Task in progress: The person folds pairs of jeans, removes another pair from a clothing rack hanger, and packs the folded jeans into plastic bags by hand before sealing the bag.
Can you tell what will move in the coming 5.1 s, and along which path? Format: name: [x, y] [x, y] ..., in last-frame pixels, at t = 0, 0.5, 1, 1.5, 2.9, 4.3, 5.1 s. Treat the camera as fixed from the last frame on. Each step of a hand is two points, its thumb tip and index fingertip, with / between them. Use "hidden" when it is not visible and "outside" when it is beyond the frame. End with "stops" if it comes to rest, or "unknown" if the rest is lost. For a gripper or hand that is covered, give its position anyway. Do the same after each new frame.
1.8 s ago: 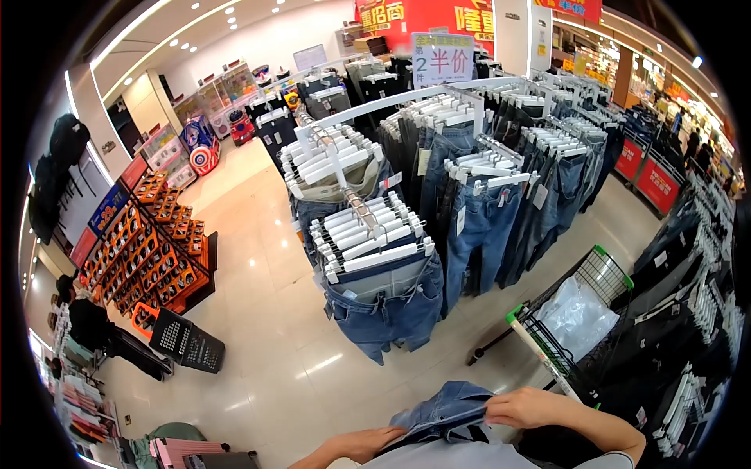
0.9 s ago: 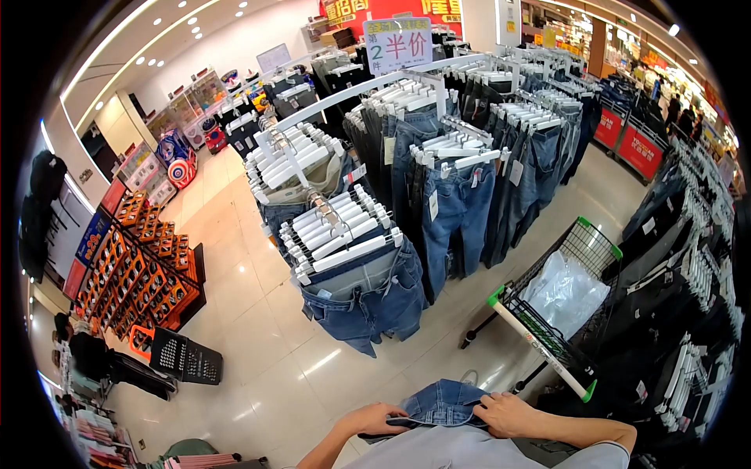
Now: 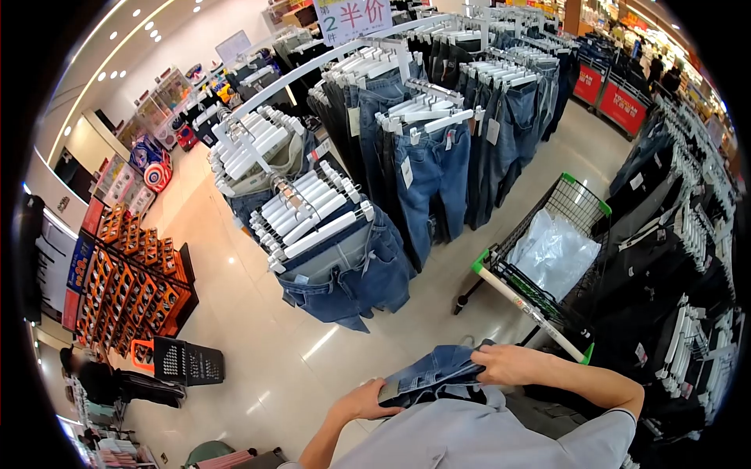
blue jeans with a green waist patch: [434, 374] [432, 367] [449, 339] [433, 309] [438, 303] [439, 284] [439, 288]
left hand: [403, 411]/[383, 389] [422, 413]/[419, 375] [404, 345]/[412, 319] [403, 291]/[399, 271] [409, 270]/[423, 258] [407, 224]/[414, 218] [441, 273]/[428, 233]
right hand: [487, 382]/[484, 378] [471, 370]/[464, 363] [458, 322]/[470, 316] [472, 263]/[482, 256] [443, 241]/[460, 242] [454, 238]/[472, 233] [475, 270]/[448, 242]

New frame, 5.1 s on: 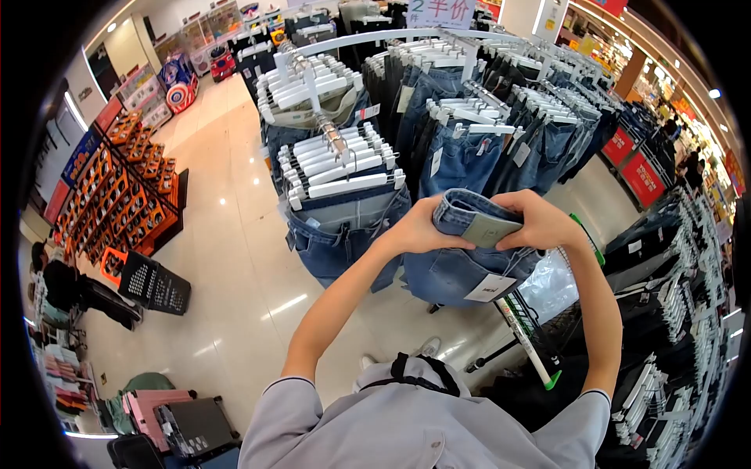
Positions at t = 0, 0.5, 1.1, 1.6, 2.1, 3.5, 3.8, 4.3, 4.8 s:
blue jeans with a green waist patch: [467, 256] [452, 266] [423, 272] [416, 238] [482, 298] [420, 270] [445, 283] [450, 293] [439, 259]
left hand: [472, 242]/[470, 204] [482, 228]/[482, 215] [450, 226]/[442, 217] [360, 274]/[378, 283] [348, 288]/[382, 297] [427, 279]/[439, 275] [434, 317]/[435, 288] [457, 291]/[454, 275] [367, 289]/[389, 299]
right hand: [504, 247]/[487, 217] [480, 222]/[474, 158] [457, 238]/[453, 205] [477, 195]/[479, 163] [639, 263]/[641, 227] [464, 293]/[460, 284] [464, 296]/[476, 269] [480, 300]/[480, 261] [470, 274]/[477, 252]

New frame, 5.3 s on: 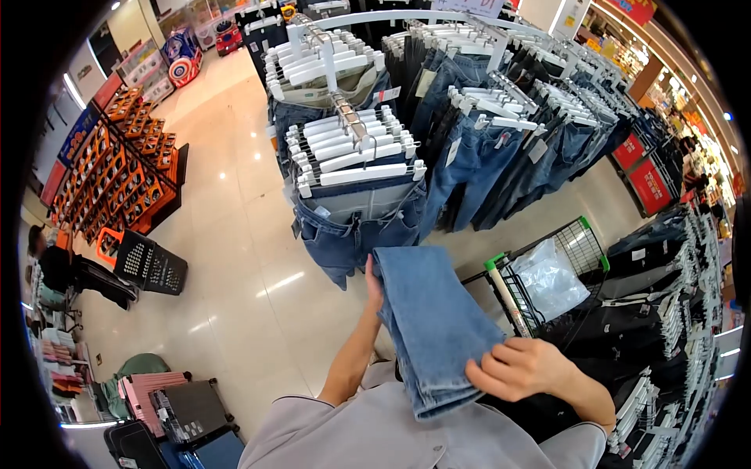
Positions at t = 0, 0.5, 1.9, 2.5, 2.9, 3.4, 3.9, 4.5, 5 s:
blue jeans with a green waist patch: [434, 326] [468, 318] [480, 346] [499, 309] [439, 334] [444, 322] [490, 305] [514, 332] [557, 323]
left hand: [371, 255]/[394, 252] [412, 271]/[416, 269] [424, 302]/[425, 302] [411, 287]/[441, 303] [422, 283]/[434, 295] [425, 263]/[428, 264] [465, 297]/[468, 280] [500, 351]/[511, 323] [552, 321]/[562, 312]
right hand: [490, 368]/[479, 360] [543, 347]/[545, 334] [545, 358]/[541, 347] [539, 329]/[539, 315] [473, 363]/[475, 357] [473, 388]/[469, 378] [515, 337]/[522, 313] [523, 347]/[526, 314] [550, 341]/[563, 300]

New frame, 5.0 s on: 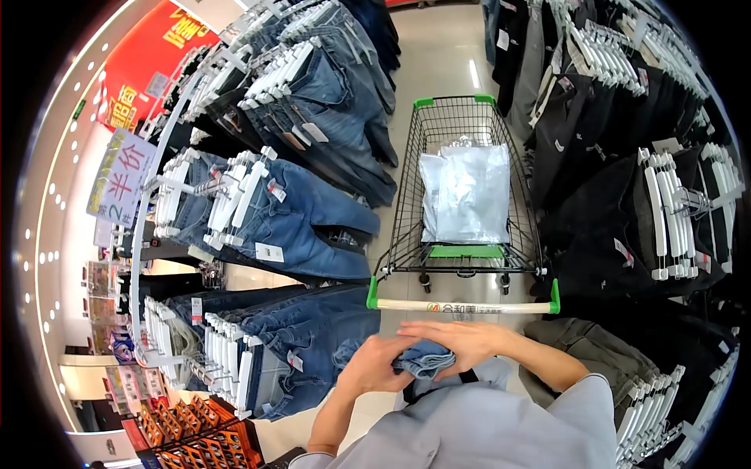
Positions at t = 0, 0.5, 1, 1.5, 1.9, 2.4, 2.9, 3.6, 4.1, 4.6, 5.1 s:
blue jeans with a green waist patch: [422, 359] [476, 313] [489, 341] [493, 345] [493, 340] [513, 315] [556, 314] [560, 342] [533, 366] [540, 343] [506, 332]
white translucent plastic zip bag: [467, 195] [467, 195] [467, 195] [467, 195] [460, 187] [461, 196] [472, 256] [464, 279] [474, 291] [465, 295] [458, 306]
left hand: [412, 366]/[419, 340] [441, 226]/[436, 227] [458, 243]/[467, 234] [458, 231]/[465, 223] [461, 225]/[461, 223] [432, 206]/[431, 205] [488, 309]/[478, 288] [473, 326]/[475, 313] [489, 321]/[492, 310] [480, 349]/[485, 335] [489, 358]/[499, 330]
right hand: [438, 375]/[403, 334] [493, 330]/[503, 308] [499, 360]/[509, 362] [501, 360]/[513, 360] [505, 358]/[515, 356] [533, 332]/[536, 321] [576, 335]/[578, 321] [580, 365]/[582, 350] [560, 388]/[558, 369] [555, 369]/[553, 355] [523, 355]/[520, 341]

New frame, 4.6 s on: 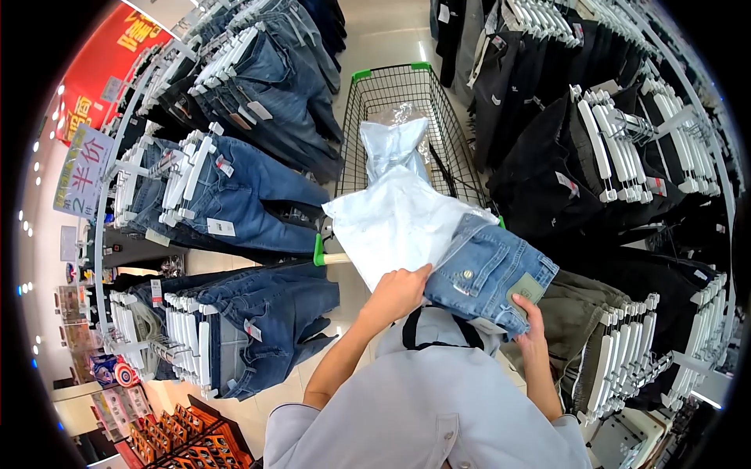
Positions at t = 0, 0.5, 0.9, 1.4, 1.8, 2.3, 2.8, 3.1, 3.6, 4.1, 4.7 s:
blue jeans with a green waist patch: [490, 274] [451, 263] [424, 242] [387, 215] [391, 210] [384, 227] [375, 235] [367, 249] [372, 254] [381, 262] [336, 285]
white translucent plastic zip bag: [401, 227] [395, 236] [385, 227] [407, 238] [405, 241] [403, 252] [400, 252] [397, 247] [399, 246] [406, 252] [379, 263]
left hand: [424, 279]/[428, 266] [433, 285]/[439, 255] [461, 306]/[476, 271] [420, 315]/[403, 283] [375, 307]/[356, 291] [347, 305]/[345, 295] [352, 297]/[346, 300] [349, 288]/[342, 286] [342, 286]/[340, 273] [339, 288]/[337, 283] [328, 278]/[328, 269]
right hand: [512, 298]/[507, 287] [473, 285]/[468, 272] [451, 262]/[438, 256] [392, 222]/[388, 215] [390, 210]/[382, 207] [456, 286]/[471, 246] [369, 304]/[356, 290] [361, 292]/[350, 284] [372, 274]/[361, 266] [375, 279]/[367, 269] [330, 283]/[325, 271]

